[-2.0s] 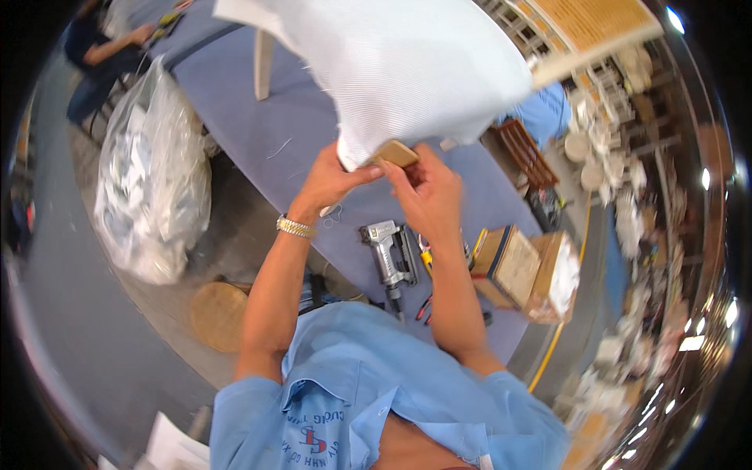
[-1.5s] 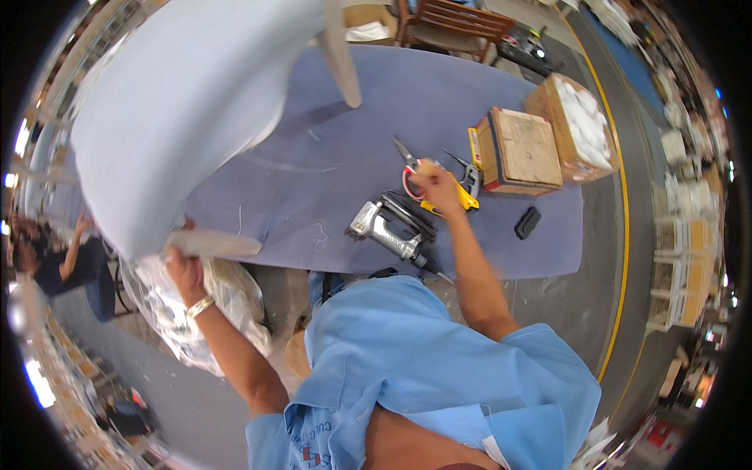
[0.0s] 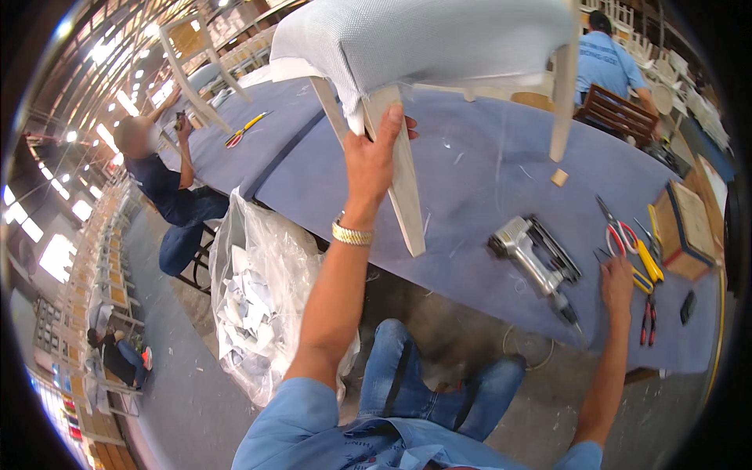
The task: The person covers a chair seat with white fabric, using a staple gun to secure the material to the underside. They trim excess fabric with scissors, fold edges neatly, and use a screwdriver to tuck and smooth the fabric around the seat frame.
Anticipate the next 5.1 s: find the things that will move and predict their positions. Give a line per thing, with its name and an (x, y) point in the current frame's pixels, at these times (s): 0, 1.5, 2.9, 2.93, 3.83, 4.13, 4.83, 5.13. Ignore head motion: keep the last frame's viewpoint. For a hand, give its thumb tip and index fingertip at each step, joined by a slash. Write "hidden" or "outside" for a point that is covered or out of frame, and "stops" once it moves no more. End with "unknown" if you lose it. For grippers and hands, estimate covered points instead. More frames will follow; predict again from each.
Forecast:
wooden chair with white fabric seat: (417, 41) (331, 43) (361, 32) (361, 33) (376, 30) (403, 17) (437, 23) (467, 18)
thin dark metal rod: (602, 263) (435, 76) (442, 66) (441, 69) (445, 46) (444, 38) (591, 243) (590, 242)
left hand: (397, 111)/(400, 111) (390, 67)/(319, 54) (382, 78)/(324, 60) (383, 77)/(323, 60) (340, 72)/(318, 53) (336, 50)/(317, 52) (422, 84)/(356, 47) (384, 56)/outside
right hand: (607, 266)/(611, 264) (374, 68)/(374, 61) (364, 57)/(370, 56) (363, 58)/(370, 56) (355, 46)/(367, 57) (368, 41)/(375, 51) (585, 251)/(590, 258) (587, 254)/(589, 262)

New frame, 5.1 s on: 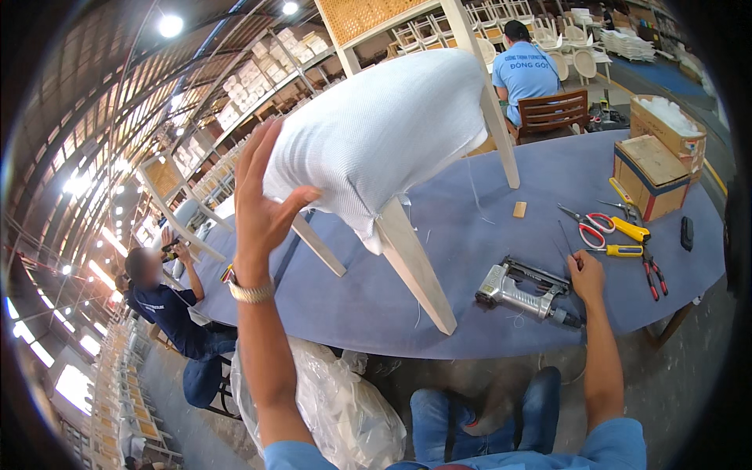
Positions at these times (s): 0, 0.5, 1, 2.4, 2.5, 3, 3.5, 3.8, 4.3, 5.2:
wooden chair with white fabric seat: (376, 135) (406, 140) (402, 128) (402, 136) (400, 134) (373, 140) (395, 138) (399, 132) (391, 134) (384, 143)
thin dark metal rod: (570, 247) (535, 228) (465, 215) (453, 189) (472, 183) (571, 243) (573, 211) (450, 243) (418, 243) (535, 222)
left hand: (327, 195)/(284, 129) (354, 203)/(339, 123) (353, 195)/(340, 118) (359, 191)/(330, 120) (367, 199)/(324, 118) (395, 232)/(317, 138) (326, 167)/(344, 131) (340, 169)/(349, 129) (341, 170)/(351, 130) (354, 169)/(336, 129)
right hand: (571, 259)/(577, 263) (548, 218)/(533, 223) (403, 204)/(399, 197) (418, 186)/(403, 194) (443, 178)/(429, 186) (567, 251)/(576, 254) (550, 213)/(539, 209) (421, 224)/(406, 207) (397, 224)/(373, 214) (509, 220)/(505, 194)

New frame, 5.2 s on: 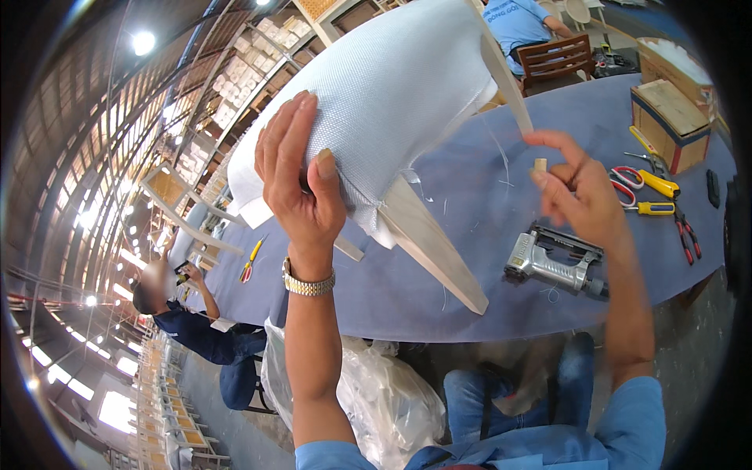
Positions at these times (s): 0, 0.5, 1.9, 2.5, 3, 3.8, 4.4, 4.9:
wooden chair with white fabric seat: (376, 106) (399, 93) (319, 140) (320, 140) (317, 139) (336, 130) (335, 263) (335, 263)
small flat wooden block: (541, 166) (544, 163) (421, 146) (428, 155) (426, 153) (630, 181) (647, 208) (639, 208)
thin dark metal rod: (576, 186) hidden (616, 223) stops
left hand: (342, 147)/(312, 100) (295, 170)/(308, 95) (426, 182)/(405, 162) (429, 188)/(409, 167) (431, 188)/(411, 166) (429, 200)/(420, 184) outside/(626, 459) outside/(645, 460)
right hand: (545, 184)/(535, 152) (563, 178)/(556, 162) (409, 164)/(426, 154) (420, 174)/(436, 159) (416, 169)/(428, 155) (626, 186)/(625, 178) (654, 206)/(652, 200) (652, 207)/(652, 201)

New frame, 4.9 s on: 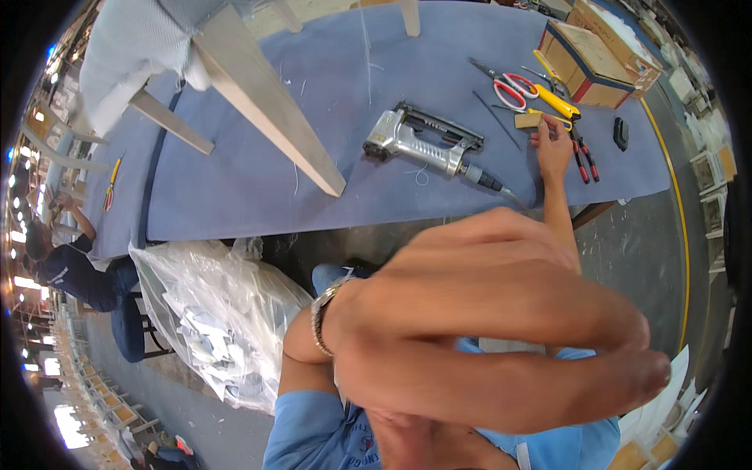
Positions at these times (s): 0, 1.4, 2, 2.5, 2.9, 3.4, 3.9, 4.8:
wooden chair with white fabric seat: (159, 35) outside outside outside outside outside outside outside
yellow and navy screwdriver: (555, 121) (589, 85) (564, 53) outside (560, 63) (561, 21) (540, 87) (555, 55)
left hand: outside/(623, 376) outside outside outside outside stops
right hand: (543, 122)/(543, 117) (594, 112)/(589, 60) (564, 96)/outside (560, 21)/outside (540, 115)/outside (582, 58)/outside (524, 136)/(482, 41) (549, 86)/outside

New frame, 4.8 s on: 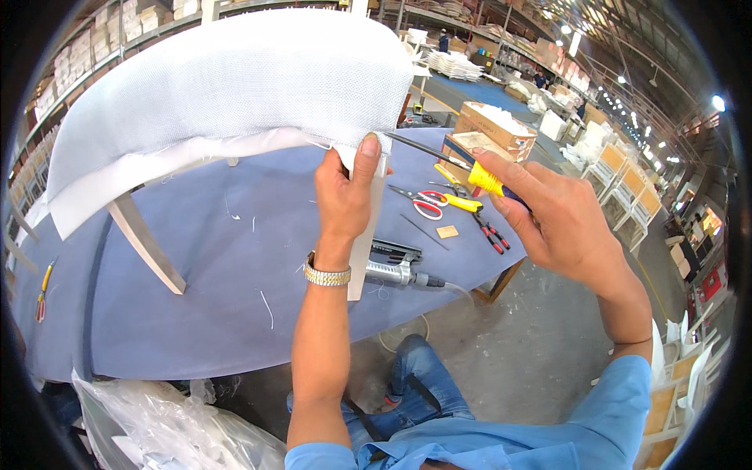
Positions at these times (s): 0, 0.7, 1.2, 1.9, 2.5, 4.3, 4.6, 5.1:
wooden chair with white fabric seat: (241, 94) (237, 93) (240, 90) (222, 94) (235, 89) (229, 98) (225, 98) (247, 81)
yellow and navy screwdriver: (482, 176) (484, 181) (489, 161) (465, 193) (416, 206) (483, 160) (464, 152) (442, 158)
left hand: (369, 140)/(377, 147) (376, 139)/(382, 149) (380, 140)/(384, 152) (375, 136)/(377, 143) (374, 135)/(375, 145) (386, 144)/(378, 145) (379, 139)/(375, 141) (350, 136)/(364, 147)
right hand: (505, 205)/(484, 157) (511, 206)/(483, 157) (513, 185)/(485, 141) (472, 217)/(463, 169) (427, 216)/(419, 190) (482, 178)/(492, 155) (462, 158)/(474, 160) (441, 168)/(436, 170)

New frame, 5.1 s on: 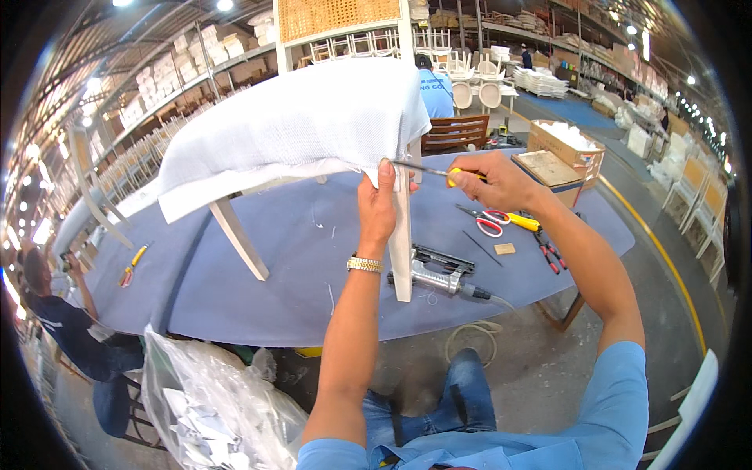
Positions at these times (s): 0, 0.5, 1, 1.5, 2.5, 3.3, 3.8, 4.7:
wooden chair with white fabric seat: (305, 127) (325, 125) (307, 132) (251, 153) (235, 156) (238, 161) (247, 159) (258, 150)
yellow and navy screwdriver: (454, 176) (440, 360) (490, 353) (466, 225) (303, 162) (369, 158) (380, 159) (368, 176)
left hand: (382, 163)/(402, 171) (369, 182)/(377, 174) (350, 125)/(340, 124) (278, 154)/(292, 154) (289, 147)/(319, 156) (294, 149)/(317, 160) (280, 153)/(300, 151) (277, 156)/(294, 151)
right hand: (449, 184)/(453, 187) (441, 378)/(439, 360) (496, 365)/(493, 342) (486, 246)/(468, 210) (345, 171)/(304, 148) (382, 176)/(370, 147) (393, 173)/(382, 145) (380, 174)/(379, 183)

